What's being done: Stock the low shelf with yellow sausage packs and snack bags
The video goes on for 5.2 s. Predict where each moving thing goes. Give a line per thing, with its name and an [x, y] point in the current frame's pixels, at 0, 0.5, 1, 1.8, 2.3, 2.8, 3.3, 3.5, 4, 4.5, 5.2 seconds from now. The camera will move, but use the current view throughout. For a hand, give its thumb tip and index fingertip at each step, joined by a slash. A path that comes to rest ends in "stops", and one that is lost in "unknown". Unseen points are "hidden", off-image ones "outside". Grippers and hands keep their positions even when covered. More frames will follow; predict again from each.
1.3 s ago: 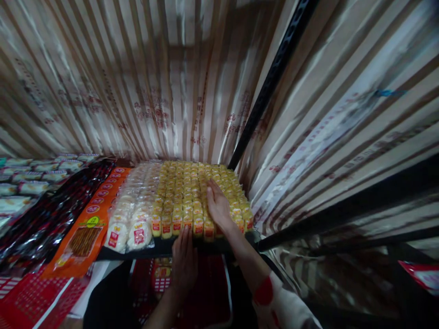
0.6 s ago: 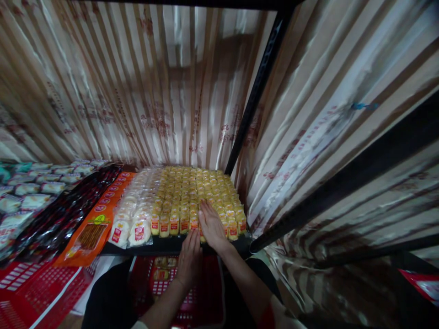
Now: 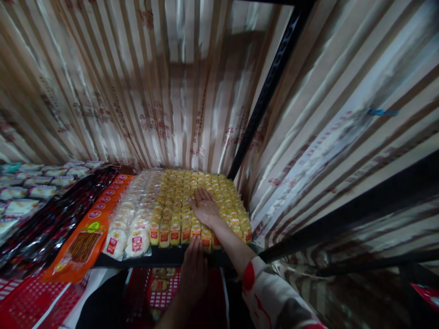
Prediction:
left hand: [200, 259]/[203, 243] [201, 259]/[204, 243] [201, 258]/[203, 240] [200, 258]/[202, 241] [205, 264]/[210, 245] [207, 261]/[208, 243] [210, 261]/[211, 242] [211, 260]/[211, 242] [208, 261]/[210, 243] [207, 260]/[208, 241] [216, 261]/[218, 245]
right hand: [190, 200]/[196, 193] [186, 189]/[194, 183] [186, 183]/[192, 181] [227, 218]/[221, 208] [222, 239]/[216, 225] [197, 196]/[202, 190] [195, 188]/[199, 186] [194, 183]/[200, 178] [226, 208]/[221, 197] [250, 244]/[241, 229] [228, 217]/[222, 208]

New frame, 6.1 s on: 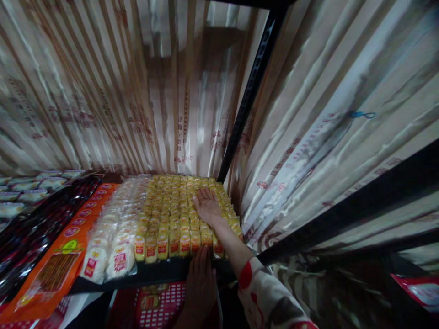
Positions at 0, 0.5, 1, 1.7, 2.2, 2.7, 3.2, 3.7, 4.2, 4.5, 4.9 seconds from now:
left hand: [209, 270]/[210, 251] [213, 269]/[211, 251] [208, 273]/[212, 254] [216, 277]/[223, 260] [218, 273]/[219, 256] [221, 273]/[223, 253] [221, 272]/[223, 254] [220, 273]/[223, 255] [214, 271]/[220, 257] [224, 281]/[230, 268] [228, 275]/[229, 263]
right hand: [194, 199]/[198, 194] [191, 189]/[194, 187] [226, 254]/[220, 238] [226, 265]/[217, 249] [207, 218]/[211, 210] [203, 204]/[207, 199] [198, 196]/[203, 189] [212, 205]/[212, 194] [229, 278]/[229, 255] [228, 271]/[226, 250] [227, 269]/[226, 250]

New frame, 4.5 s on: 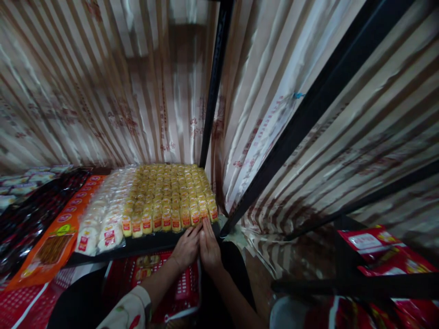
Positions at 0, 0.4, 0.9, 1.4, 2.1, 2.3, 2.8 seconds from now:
left hand: [200, 244]/[206, 234] [204, 240]/[206, 231] [204, 240]/[211, 229] [205, 239]/[210, 224] stops
right hand: [202, 234]/[202, 220] [201, 233]/[202, 220] [190, 202]/[197, 193] [186, 187]/[194, 183] [196, 191]/[205, 180] [199, 221]/[210, 208] [203, 219]/[212, 208]

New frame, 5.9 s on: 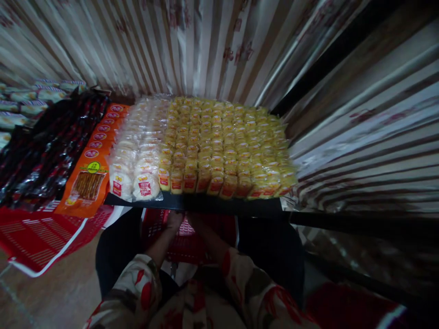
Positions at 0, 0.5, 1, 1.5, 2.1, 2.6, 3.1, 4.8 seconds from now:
small yellow snack pack with red label: hidden [188, 225] [203, 231] [221, 225] [202, 205] [202, 197] [202, 194] [203, 193]
right hand: [182, 207]/[180, 206] [193, 232]/[189, 224] [211, 246]/[209, 231] [227, 237]/[222, 228] [207, 213]/[207, 203] [209, 209]/[203, 204] [212, 213]/[203, 201] unknown

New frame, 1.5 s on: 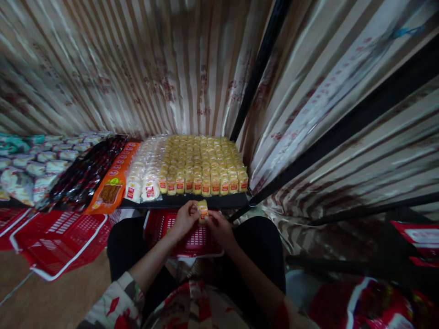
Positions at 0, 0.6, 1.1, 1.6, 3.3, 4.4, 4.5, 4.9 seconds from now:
small yellow snack pack with red label: [202, 209] [189, 198] [189, 193] stops
small yellow snack pack with red label: hidden hidden hidden hidden hidden [190, 230] [194, 229] [200, 205]
left hand: [201, 213]/[200, 207] [185, 199]/[185, 195] [184, 191]/[185, 187] [185, 195]/[184, 195] unknown
right hand: [207, 217]/[204, 214] [192, 203]/[192, 197] [193, 200]/[190, 198] [196, 203]/[190, 196] unknown

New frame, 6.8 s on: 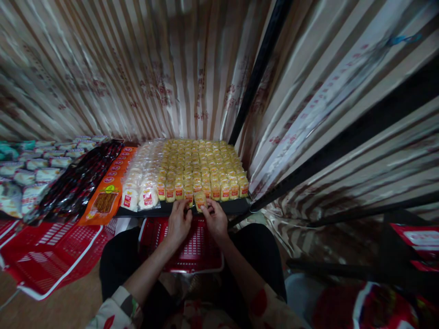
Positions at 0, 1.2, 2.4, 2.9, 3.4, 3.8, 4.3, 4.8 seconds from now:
small yellow snack pack with red label: hidden hidden hidden hidden [183, 236] [186, 238] [203, 229] [229, 208]

